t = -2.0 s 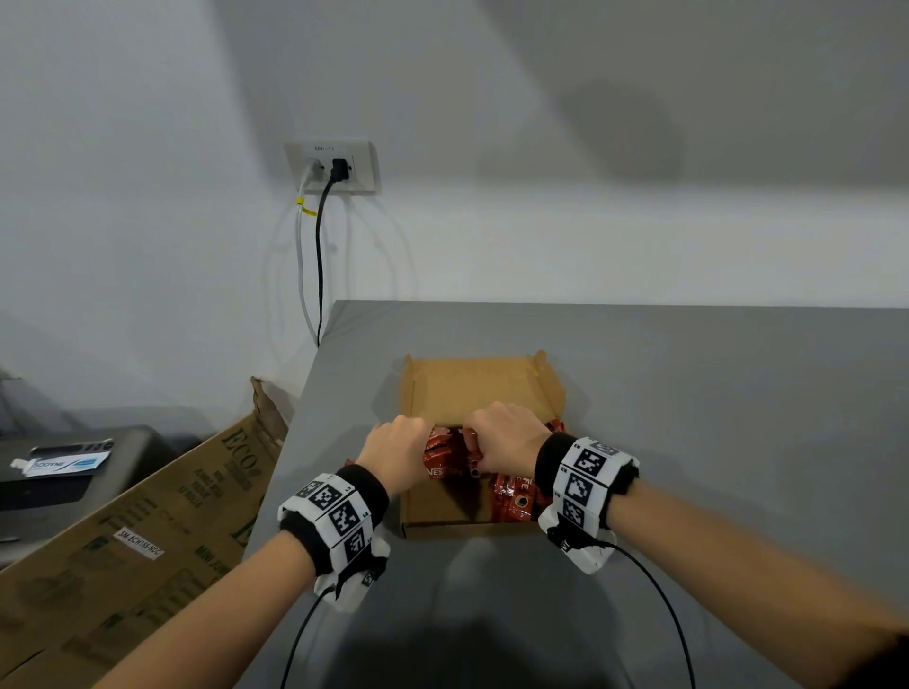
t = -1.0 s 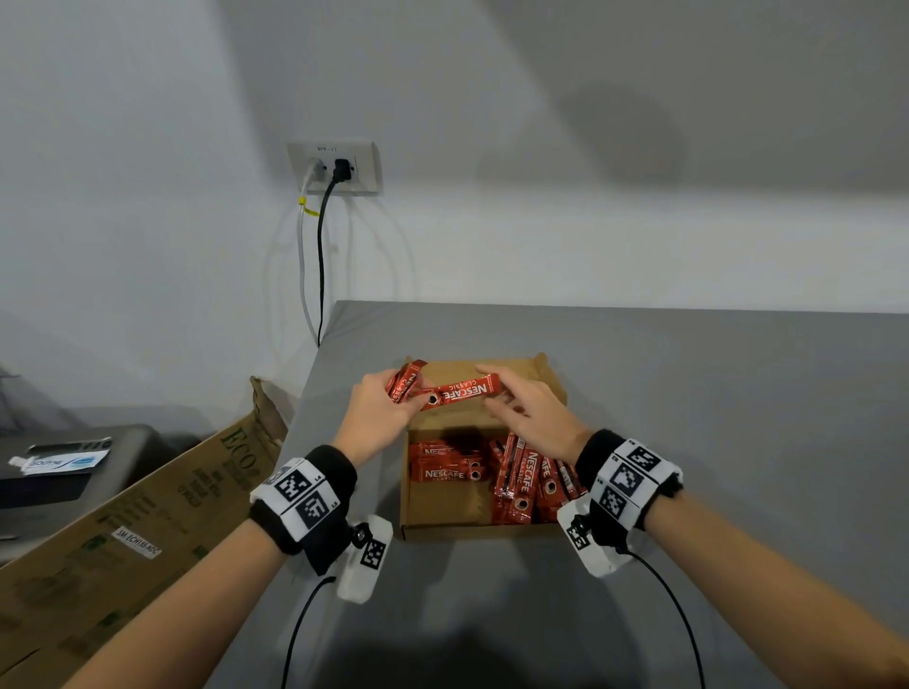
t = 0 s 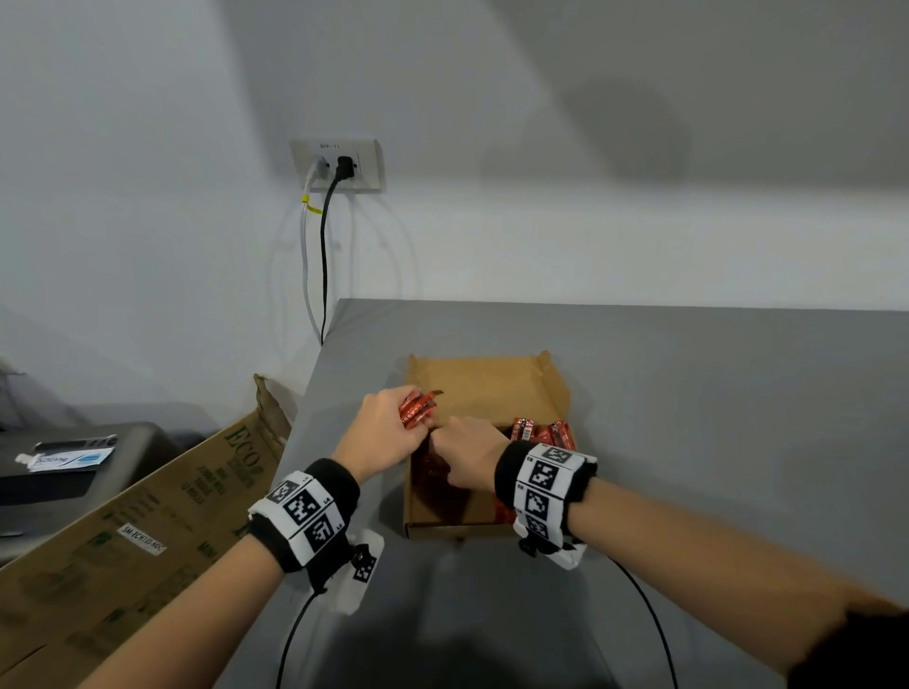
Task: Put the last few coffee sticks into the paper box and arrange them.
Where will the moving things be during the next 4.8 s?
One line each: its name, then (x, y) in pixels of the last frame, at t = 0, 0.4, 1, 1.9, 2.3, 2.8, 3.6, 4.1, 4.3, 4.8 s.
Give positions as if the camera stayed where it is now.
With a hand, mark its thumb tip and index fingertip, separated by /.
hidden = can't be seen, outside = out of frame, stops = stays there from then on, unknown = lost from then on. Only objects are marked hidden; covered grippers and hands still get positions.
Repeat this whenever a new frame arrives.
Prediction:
bunch of red coffee sticks: (415, 411) (417, 416) (427, 443) (433, 457) (432, 456) (433, 450) (432, 455) (433, 452) stops
red Nescafe coffee stick: (454, 435) (449, 457) (441, 489) hidden hidden hidden hidden hidden hidden hidden
left hand: (421, 423)/(431, 422) (422, 427)/(422, 431) (437, 464)/(430, 454) (445, 486)/(436, 454) (446, 485)/(434, 460) (434, 452)/(437, 441) (446, 459)/(435, 448) (429, 454)/(430, 448) (428, 452)/(431, 441) (436, 456)/(436, 439)
right hand: (454, 460)/(448, 455) (460, 468)/(454, 452) (470, 466)/(465, 454) (469, 499)/(462, 459) (464, 470)/(469, 467) (465, 465)/(468, 451) (472, 455)/(474, 454) (474, 451)/(470, 445) stops

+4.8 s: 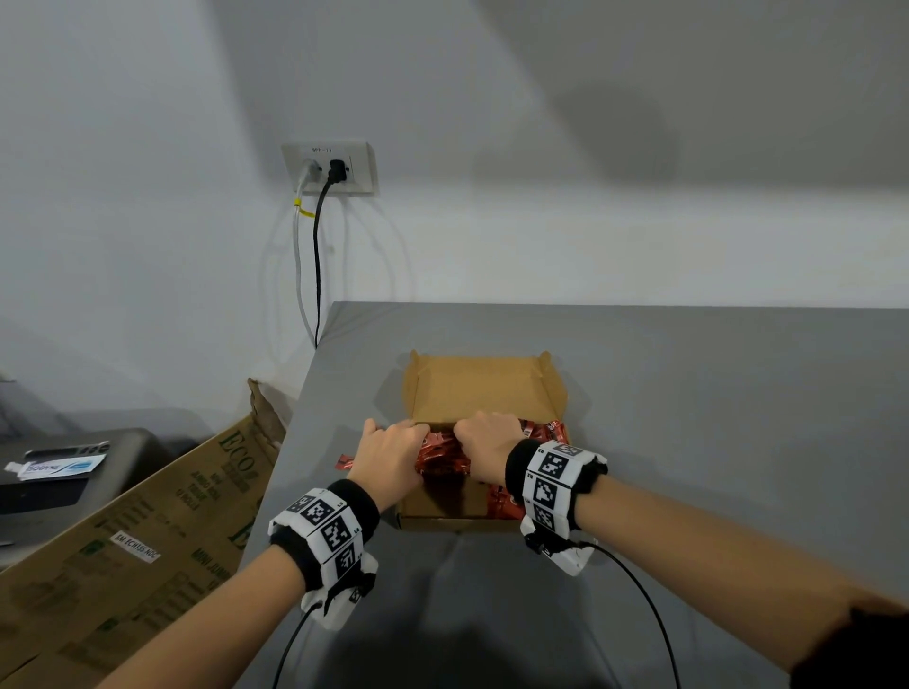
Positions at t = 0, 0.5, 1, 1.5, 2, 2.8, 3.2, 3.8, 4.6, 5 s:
bunch of red coffee sticks: (429, 449) (430, 408) (407, 408) (407, 424) (426, 448) (429, 456) (429, 451) (426, 418) (402, 386) (402, 383)
red Nescafe coffee stick: hidden hidden (457, 406) (442, 455) (446, 469) (443, 484) (444, 480) stops
red Nescafe coffee stick: hidden hidden hidden hidden hidden hidden hidden hidden (447, 412) (446, 375)
left hand: (431, 458)/(431, 441) (449, 428)/(437, 401) (433, 400)/(433, 425) (430, 446)/(426, 438) (444, 467)/(427, 466) (444, 477)/(430, 459) (422, 459)/(425, 451) (431, 434)/(423, 414) (431, 392)/(421, 406) (421, 378)/(422, 383)
right hand: (470, 450)/(465, 442) (429, 415)/(424, 395) (475, 397)/(475, 394) (453, 458)/(452, 450) (460, 474)/(461, 461) (464, 481)/(468, 467) (464, 461)/(465, 455) (423, 431)/(421, 401) (458, 404)/(472, 437) (449, 388)/(443, 387)

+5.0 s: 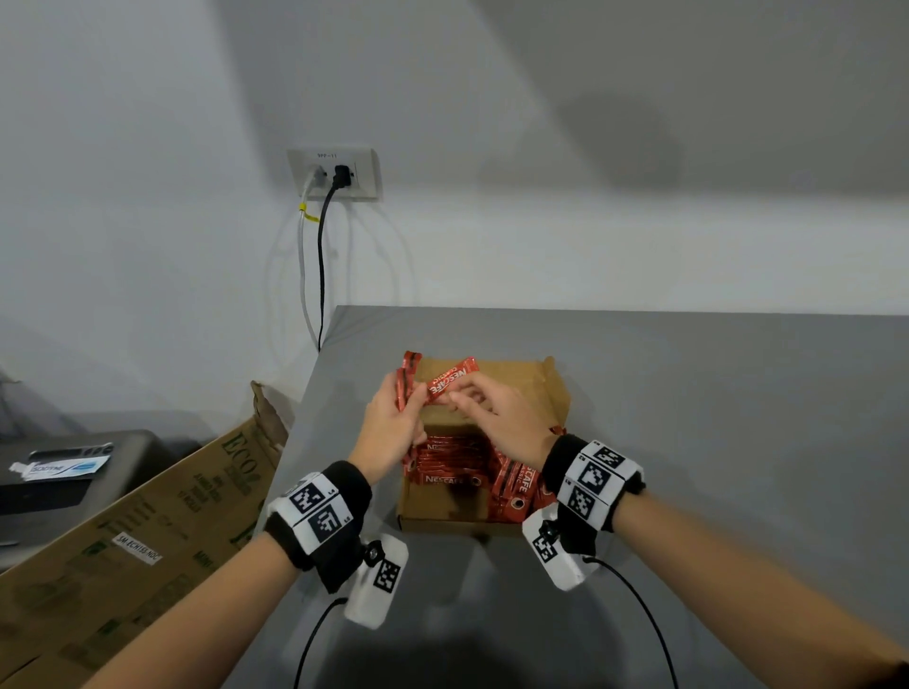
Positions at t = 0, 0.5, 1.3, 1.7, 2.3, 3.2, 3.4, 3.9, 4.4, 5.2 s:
bunch of red coffee sticks: (405, 386) (405, 384) (425, 454) (429, 456) (429, 456) (431, 426) (421, 408) (404, 384) (406, 381) (407, 392)
red Nescafe coffee stick: (449, 379) (462, 380) (440, 480) hidden hidden (444, 482) stops
red Nescafe coffee stick: hidden hidden hidden hidden hidden (455, 413) (460, 414) (469, 379) (455, 388) (454, 401)
left hand: (423, 382)/(424, 387) (423, 396)/(430, 390) (430, 484)/(426, 455) (421, 471)/(428, 448) (426, 470)/(431, 444) (456, 427)/(462, 421) (437, 417)/(439, 445) (408, 387)/(414, 405) (418, 380)/(431, 397) (431, 393)/(426, 419)
right hand: (451, 392)/(445, 391) (452, 386)/(451, 383) (440, 484)/(442, 471) (461, 465)/(458, 456) (473, 466)/(469, 459) (470, 405)/(477, 420) (473, 408)/(485, 422) (482, 388)/(477, 393) (491, 382)/(472, 376) (483, 403)/(468, 391)

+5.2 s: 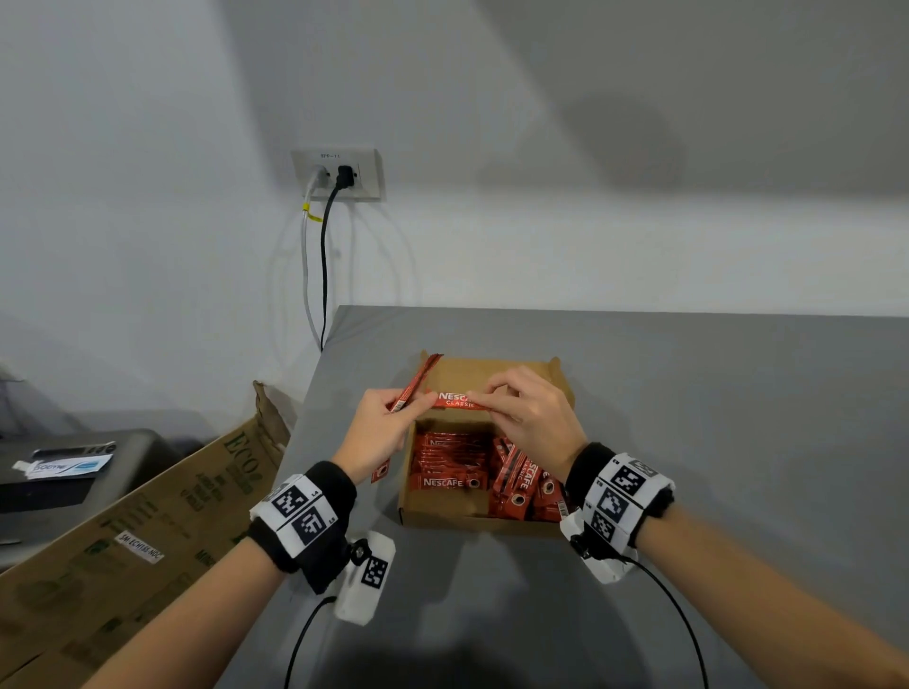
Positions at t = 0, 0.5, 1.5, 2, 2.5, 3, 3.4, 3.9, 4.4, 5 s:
bunch of red coffee sticks: (409, 392) (394, 408) (408, 418) hidden hidden hidden hidden hidden hidden hidden
red Nescafe coffee stick: (456, 401) (450, 448) (438, 478) (447, 484) (447, 484) hidden hidden hidden hidden hidden
red Nescafe coffee stick: hidden hidden hidden (455, 423) (454, 447) (445, 485) (448, 488) hidden hidden hidden
red Nescafe coffee stick: hidden hidden hidden hidden hidden hidden hidden (428, 418) (452, 431) (449, 491)
left hand: (433, 393)/(429, 419) (420, 408)/(429, 410) (418, 415)/(402, 445) (451, 426)/(440, 426) (448, 448)/(447, 441) (439, 472)/(438, 469) (435, 480)/(435, 475) (418, 379)/(428, 374) (423, 430)/(423, 426) (435, 485)/(432, 483)
right hand: (485, 403)/(470, 391) (465, 439)/(457, 431) (457, 482)/(453, 458) (468, 412)/(455, 403) (462, 430)/(459, 426) (468, 477)/(459, 475) (468, 481)/(463, 480) (426, 436)/(430, 425) (473, 431)/(459, 421) (470, 488)/(471, 487)

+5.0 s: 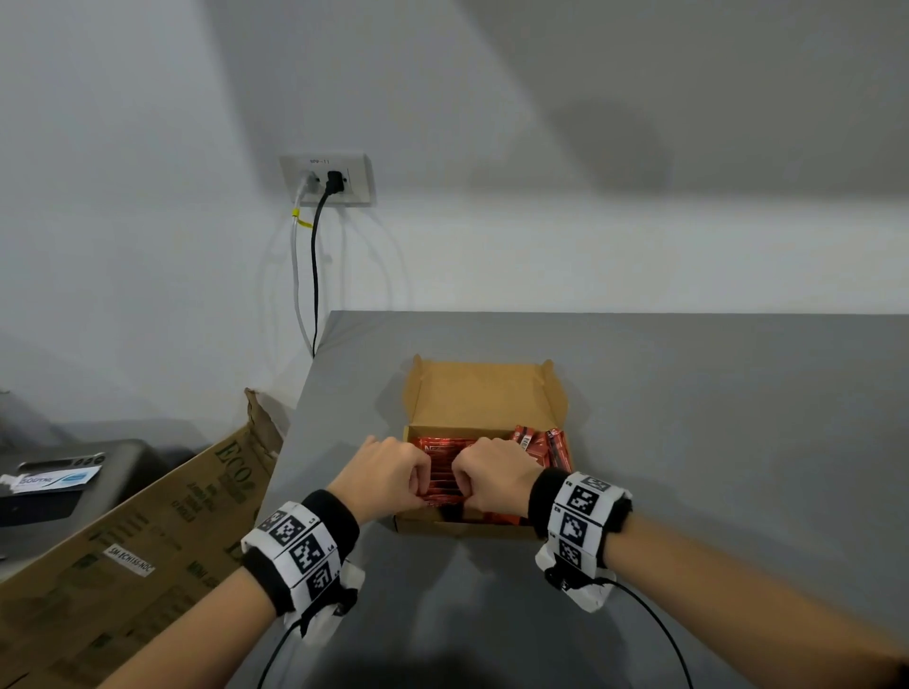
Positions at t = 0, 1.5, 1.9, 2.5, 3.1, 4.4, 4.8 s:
small handful of red coffee sticks: hidden hidden (518, 465) (509, 477) (559, 411) (479, 422) (460, 418)
left hand: (429, 491)/(427, 489) (428, 484)/(436, 471) (437, 489)/(436, 472) (438, 491)/(435, 480) (479, 442)/(491, 434) (475, 431)/(477, 419) (442, 420)/(449, 405)
right hand: (465, 494)/(466, 492) (466, 494)/(470, 478) (525, 465)/(509, 430) (511, 475)/(490, 461) (534, 416)/(555, 419) (465, 439)/(481, 435) (481, 417)/(498, 439)

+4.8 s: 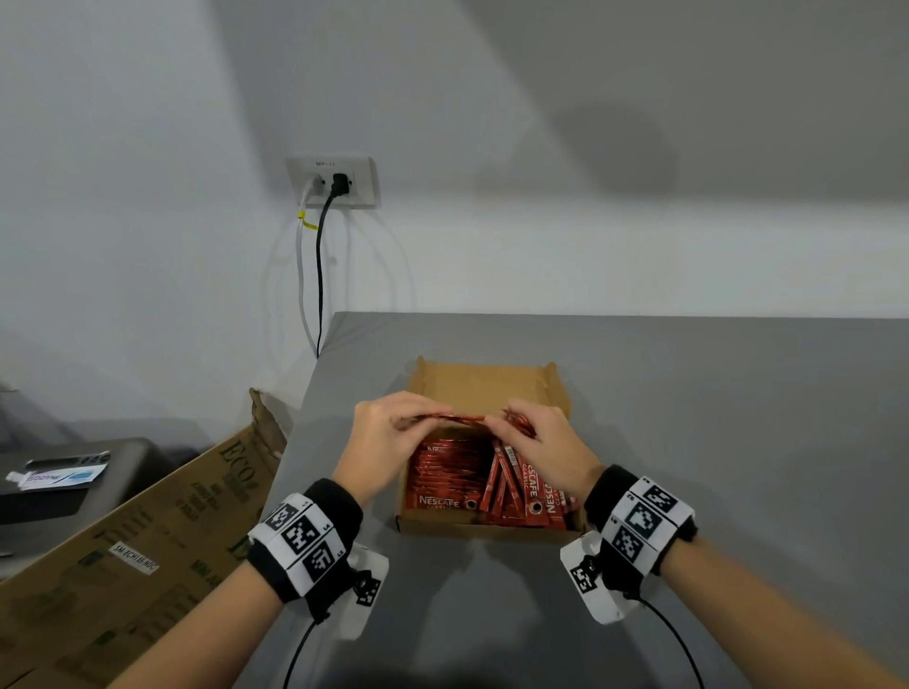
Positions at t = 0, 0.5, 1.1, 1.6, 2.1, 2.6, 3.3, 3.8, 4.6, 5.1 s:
small handful of red coffee sticks: (463, 419) (464, 419) (479, 416) (462, 399) (442, 452) (441, 491) (456, 487) (454, 485) (452, 464) (456, 474)
left hand: (444, 421)/(452, 407) (430, 422)/(445, 407) (439, 403)/(458, 404) (462, 421)/(462, 440) (434, 481)/(434, 477) (432, 495)/(423, 492) (422, 485)/(421, 492) (427, 493)/(424, 486) (435, 452)/(449, 444) (450, 481)/(454, 467)
right hand: (483, 419)/(500, 440) (482, 411)/(489, 422) (496, 409)/(491, 393) (460, 405)/(456, 408) (447, 484)/(454, 480) (455, 494)/(462, 490) (478, 490)/(477, 483) (478, 489)/(479, 485) (483, 463)/(454, 438) (463, 450)/(455, 443)

